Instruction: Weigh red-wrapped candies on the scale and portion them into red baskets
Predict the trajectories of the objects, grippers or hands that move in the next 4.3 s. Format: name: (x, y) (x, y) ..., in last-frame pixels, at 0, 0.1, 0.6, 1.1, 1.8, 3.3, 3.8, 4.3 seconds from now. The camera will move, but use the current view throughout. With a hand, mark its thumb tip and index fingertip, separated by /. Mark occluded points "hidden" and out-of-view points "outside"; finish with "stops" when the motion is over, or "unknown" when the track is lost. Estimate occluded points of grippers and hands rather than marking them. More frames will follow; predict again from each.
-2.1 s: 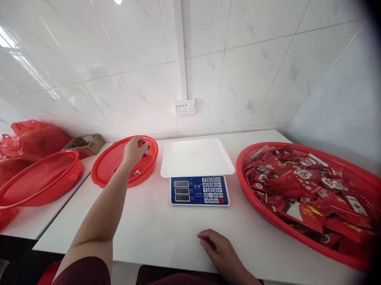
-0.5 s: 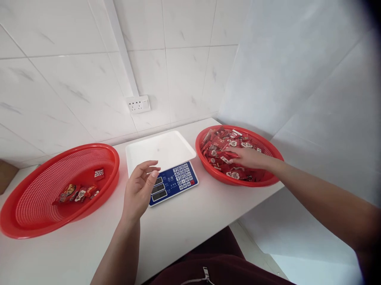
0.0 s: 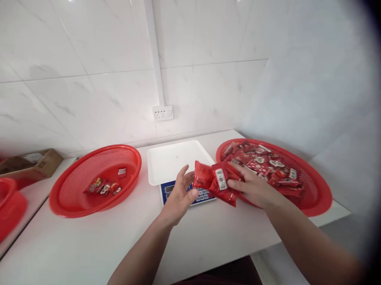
large flat red candy packet: (225, 188) (212, 194) (194, 178) (187, 165) (166, 157) stops
large puffy red candy packet: (203, 176) (192, 184) (174, 170) (155, 162) (200, 185) (189, 180) stops
small red candy with rectangular white label: (220, 178) (200, 190) (163, 172) (145, 168) (186, 185) (175, 178) stops
left hand: (196, 189)/(188, 165) (197, 190)/(185, 165) (168, 169)/(168, 164) (145, 163)/(145, 160) (188, 184)/(191, 177) (178, 177)/(180, 172) (175, 176)/(177, 170) (176, 177)/(178, 170)
right hand: (224, 179)/(216, 164) (205, 191)/(198, 175) (196, 178)/(191, 168) (188, 165)/(186, 158) (204, 185)/(197, 178) (226, 176)/(226, 171) (232, 170)/(229, 168) (224, 164)/(225, 163)

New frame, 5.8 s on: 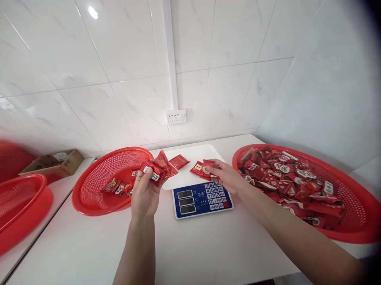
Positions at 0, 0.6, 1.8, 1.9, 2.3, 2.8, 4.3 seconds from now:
large puffy red candy packet: (165, 165) (161, 167) (190, 182) (198, 190) (180, 175) (222, 230) (222, 250)
small red candy with rectangular white label: (152, 173) (149, 174) (175, 180) (184, 189) (166, 178) (208, 230) (180, 195)
small red candy with round logo: (208, 169) (187, 177) (224, 199) (224, 199) (189, 176) stops
left hand: (151, 167)/(151, 164) (146, 168)/(146, 165) (180, 182)/(180, 174) (189, 190)/(190, 179) (173, 178)/(172, 170) (216, 232)/(221, 220) (185, 200)/(176, 186)
right hand: (205, 166)/(204, 163) (202, 168)/(204, 173) (222, 198)/(218, 193) (223, 198)/(218, 193) (205, 181)/(202, 170) (229, 236)/(214, 223) (224, 240)/(226, 251)

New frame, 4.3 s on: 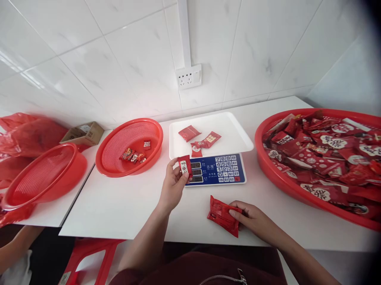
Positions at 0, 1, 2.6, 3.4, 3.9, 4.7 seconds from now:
large puffy red candy packet: (224, 216) (227, 219) (221, 207) (222, 206) (224, 206) (227, 211)
small red candy with rectangular white label: (185, 166) (180, 149) stops
red candy with cloud-shaped white label: hidden hidden hidden (344, 134) (277, 139) (202, 145)
left hand: (189, 172)/(181, 158) (215, 209)/(212, 195) (219, 207)/(222, 203) (219, 205)/(221, 199) (219, 207)/(222, 201) (223, 216)/(220, 211)
right hand: (227, 210)/(228, 218) (232, 213)/(229, 219) (313, 188)/(297, 174) (324, 139)/(331, 140) unknown

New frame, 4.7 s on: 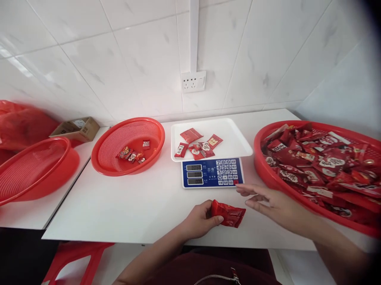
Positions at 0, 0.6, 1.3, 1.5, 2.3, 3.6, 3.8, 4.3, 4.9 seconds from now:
red perforated plastic basket: (128, 146) (128, 146) (128, 146) (128, 146) (128, 146) (126, 147) (111, 143) (47, 165) (47, 165)
red perforated plastic basket: (35, 171) (35, 171) (35, 171) (35, 171) (35, 171) (35, 171) (35, 171) (53, 192) (85, 230)
large puffy red candy packet: (228, 214) (226, 213) (236, 218) (237, 220) (237, 218) (234, 215) (234, 213) (235, 204) (235, 209)
left hand: (224, 218)/(220, 214) (223, 214)/(222, 211) (198, 175)/(194, 166) (191, 159)/(183, 148) (219, 145)/(211, 137) (145, 159)/(143, 151) (116, 159)/(114, 151) unknown
right hand: (244, 199)/(234, 187) (227, 212)/(223, 214) (241, 216)/(234, 218) (242, 219)/(233, 221) (243, 218)/(235, 219) (237, 212)/(227, 213) (236, 209)/(225, 208) (241, 200)/(228, 194) (240, 205)/(226, 201)

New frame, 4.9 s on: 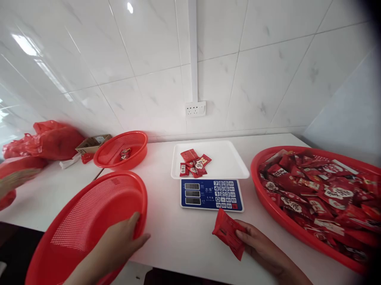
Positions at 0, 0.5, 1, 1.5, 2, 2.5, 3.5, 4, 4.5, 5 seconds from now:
red perforated plastic basket: (89, 231) (129, 203) (133, 173) stops
large flat red candy packet: (189, 155) (189, 155) (189, 155) hidden hidden hidden (190, 153) (169, 163) (140, 179) (140, 179)
left hand: (145, 230)/(139, 227) (170, 220)/(162, 216) (165, 184)/(160, 180) (199, 159)/(196, 150) (201, 160)/(198, 154) (190, 156)/(197, 148) (189, 155)/(192, 153) (172, 163)/(172, 157) (188, 158)/(191, 155) (205, 155)/(201, 153)
right hand: (234, 229)/(222, 224) (233, 234)/(222, 231) stops

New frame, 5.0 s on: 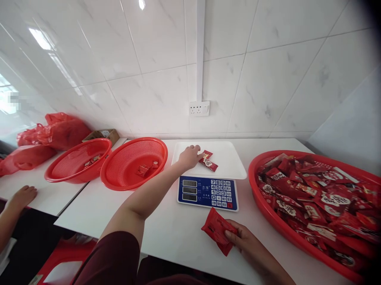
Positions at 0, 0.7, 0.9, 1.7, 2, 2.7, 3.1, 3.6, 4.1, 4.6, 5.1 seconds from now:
red perforated plastic basket: (134, 164) (134, 164) (134, 164) (134, 164) (132, 164) (125, 161) stops
large puffy red candy packet: (219, 231) (219, 232) (219, 231) (216, 224) (205, 173) (194, 160) stops
small red candy with yellow label: (206, 155) (207, 153) (205, 154) (153, 157) (132, 157) stops
red candy with cloud-shaped white label: (210, 165) (207, 159) (205, 161) (145, 177) hidden hidden hidden hidden hidden hidden hidden
left hand: (204, 154)/(201, 152) (210, 156)/(205, 152) (206, 154)/(202, 152) (149, 161)/(145, 155) (152, 179)/(154, 169) (178, 180)/(178, 167) (202, 182)/(205, 174) (199, 182)/(203, 179) (199, 183)/(203, 181) (201, 188)/(207, 187) (202, 189)/(208, 188)
right hand: (223, 230)/(214, 226) (223, 229)/(214, 225) (224, 229)/(214, 225) (222, 222)/(212, 216) (208, 178)/(207, 165) (284, 210)/(274, 191) (296, 205)/(294, 204) (293, 184)/(295, 179) (289, 187)/(291, 183) (294, 188)/(291, 182) (278, 201)/(277, 192)

